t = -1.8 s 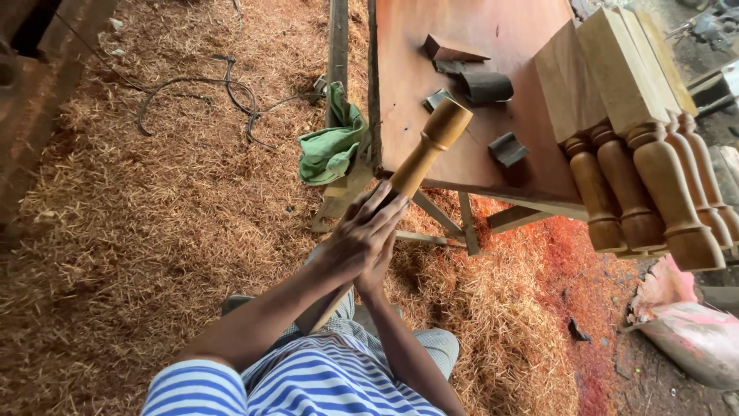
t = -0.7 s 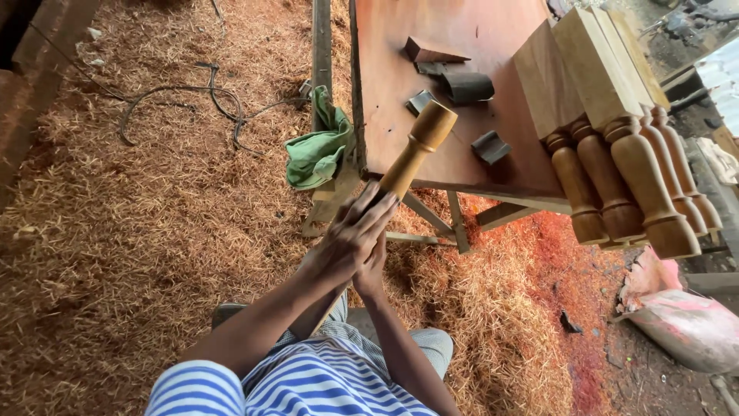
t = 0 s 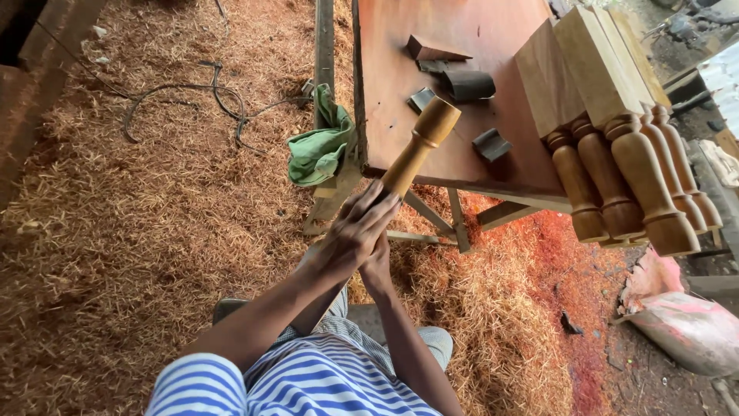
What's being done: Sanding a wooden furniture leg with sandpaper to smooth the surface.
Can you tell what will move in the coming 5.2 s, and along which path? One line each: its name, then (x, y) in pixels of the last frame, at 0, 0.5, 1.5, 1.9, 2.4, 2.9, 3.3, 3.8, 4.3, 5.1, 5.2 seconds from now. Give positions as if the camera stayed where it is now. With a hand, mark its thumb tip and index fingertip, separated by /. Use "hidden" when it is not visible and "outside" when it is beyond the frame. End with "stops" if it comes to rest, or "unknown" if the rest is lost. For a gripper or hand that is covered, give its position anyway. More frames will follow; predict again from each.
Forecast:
small dark sandpaper piece: (379, 199) (406, 158) (366, 218) (372, 214) (369, 217) (361, 214) (375, 196) (384, 185) (403, 156) (394, 172) (379, 197)
left hand: (378, 230)/(395, 206) (401, 187)/(423, 162) (364, 242)/(380, 219) (373, 242)/(389, 220) (366, 244)/(382, 221) (363, 242)/(373, 219) (377, 228)/(391, 204) (385, 208)/(401, 189) (400, 187)/(421, 163) (395, 195)/(414, 175) (375, 224)/(394, 203)
right hand: (348, 244)/(372, 214) (347, 251)/(367, 216) (338, 241)/(377, 214) (350, 234)/(361, 213) (336, 243)/(372, 215) (338, 235)/(371, 214) (339, 234)/(372, 211) (332, 240)/(367, 215) (332, 243)/(374, 213) (335, 241)/(371, 215) (349, 235)/(370, 216)

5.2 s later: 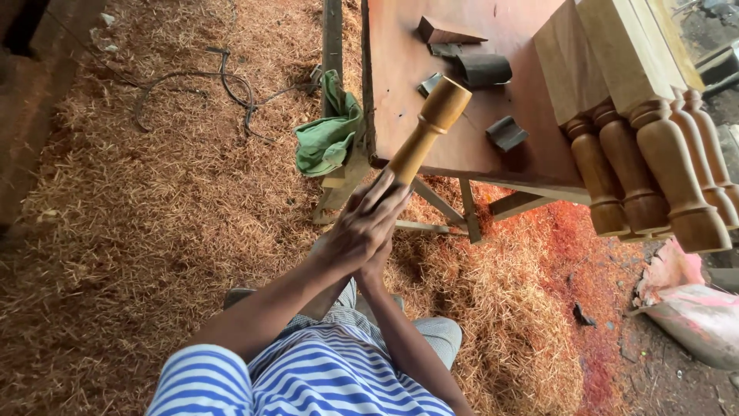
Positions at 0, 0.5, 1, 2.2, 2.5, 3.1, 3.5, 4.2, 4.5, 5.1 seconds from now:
small dark sandpaper piece: (390, 188) (414, 149) (412, 157) (416, 147) (390, 190) (389, 203) (417, 145) (426, 145) (394, 192) (391, 190)
left hand: (386, 217)/(405, 195) (414, 179)/(436, 160) (414, 182)/(434, 160) (395, 203)/(411, 179) (394, 219)/(408, 195) (388, 229)/(405, 203) (414, 173)/(435, 150) (420, 177)/(440, 154) (393, 226)/(409, 198) (392, 222)/(410, 197)
right hand: (359, 227)/(380, 207) (341, 234)/(377, 210) (346, 238)/(367, 218) (342, 237)/(364, 214) (355, 224)/(377, 207) (361, 226)/(379, 206) (354, 238)/(376, 209) (356, 237)/(380, 210) (365, 235)/(389, 207) (366, 233)/(380, 203)

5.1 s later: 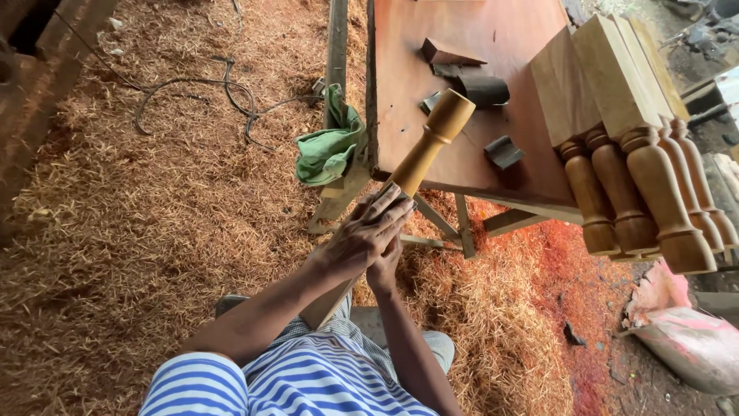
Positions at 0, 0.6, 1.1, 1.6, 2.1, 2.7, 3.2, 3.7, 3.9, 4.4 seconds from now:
turned wooden furniture leg: (408, 178) (404, 171) (396, 177) stops
small dark sandpaper piece: (393, 202) (393, 197) (383, 203) (375, 206) (384, 190) (386, 181) (371, 209) (402, 159) (376, 205) (406, 155)
left hand: (392, 233)/(410, 209) (392, 229)/(409, 204) (380, 229)/(399, 208) (375, 229)/(390, 211) (384, 212)/(400, 195) (383, 206)/(402, 185) (366, 232)/(386, 213) (396, 196)/(415, 175) (377, 232)/(396, 209) (391, 201)/(417, 177)
right hand: (365, 244)/(379, 215) (368, 240)/(372, 211) (347, 247)/(382, 206) (337, 242)/(384, 213) (336, 241)/(379, 215) (335, 240)/(380, 213) (339, 244)/(390, 217) (337, 243)/(377, 219) (351, 241)/(372, 223) (334, 245)/(382, 215)

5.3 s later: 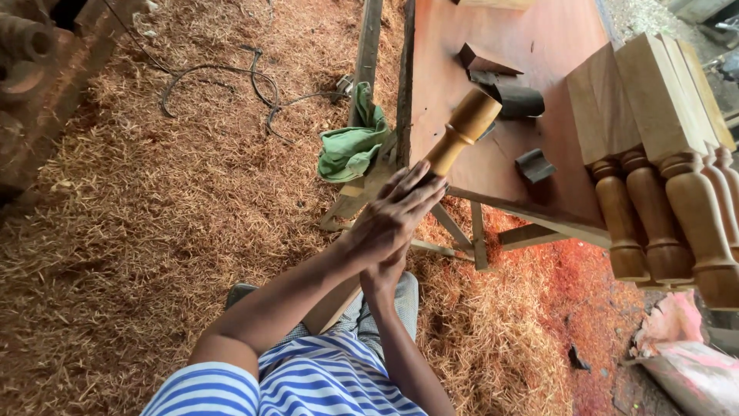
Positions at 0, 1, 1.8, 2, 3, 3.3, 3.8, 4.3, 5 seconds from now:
turned wooden furniture leg: (425, 179) (432, 174) (428, 177) (432, 172) (432, 176) (435, 169) (439, 172) (437, 178) (435, 172)
small dark sandpaper piece: (425, 181) (422, 187) (447, 151) (447, 153) (462, 146) (421, 191) (460, 137) (461, 138) (444, 153)
left hand: (417, 207)/(441, 188) (417, 210)/(439, 197) (443, 183)/(464, 164) (444, 179)/(464, 157) (452, 177)/(474, 153) (416, 219)/(439, 195) (440, 197)/(460, 168) (442, 188)/(461, 162) (428, 223)/(438, 206)
right hand: (362, 241)/(401, 218) (361, 245)/(399, 223) (355, 240)/(398, 215) (358, 239)/(402, 216) (369, 239)/(408, 208) (385, 228)/(427, 199) (380, 239)/(421, 202) (371, 240)/(420, 207) (369, 240)/(413, 211)

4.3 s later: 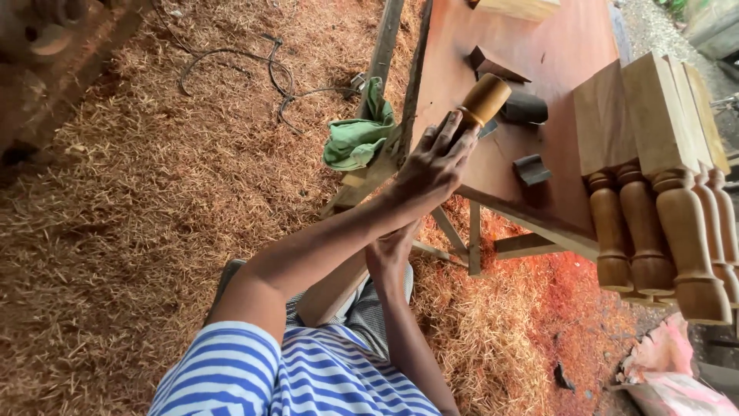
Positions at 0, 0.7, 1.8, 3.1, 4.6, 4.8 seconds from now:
small dark sandpaper piece: (457, 133) (440, 146) (455, 134) (462, 136) (463, 132) (413, 200)
left hand: (436, 180)/(455, 156) (419, 213)/(430, 196) (438, 179)/(460, 164) (446, 172)/(475, 152) (452, 160)/(477, 139) (438, 176)/(466, 155)
right hand: (363, 222)/(414, 197) (362, 223)/(407, 200) (354, 225)/(421, 206) (366, 232)/(421, 209) (376, 232)/(392, 212) (382, 220)/(405, 208)

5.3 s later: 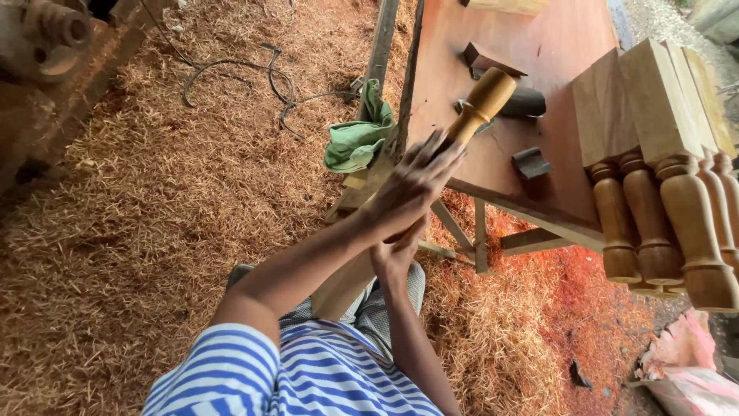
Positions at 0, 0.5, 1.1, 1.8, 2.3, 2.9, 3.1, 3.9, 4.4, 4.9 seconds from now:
small dark sandpaper piece: (442, 148) (467, 127) (466, 132) (473, 130) (437, 174) (431, 175) (469, 125) (468, 139) (458, 162) (434, 190)
left hand: (440, 170)/(465, 149) (452, 152)/(485, 135) (457, 159)/(484, 140) (464, 156)/(489, 136) (433, 200)/(455, 183) (424, 200)/(443, 183) (458, 157)/(480, 137) (462, 166)/(484, 146) (451, 185)/(472, 172) (429, 216)/(445, 202)
right hand: (370, 225)/(427, 200) (378, 224)/(428, 202) (386, 231)/(431, 203) (392, 235)/(425, 202) (390, 231)/(426, 204) (379, 223)/(423, 203) (384, 229)/(429, 206) (374, 229)/(430, 211) (378, 235)/(429, 213) (392, 227)/(421, 217)

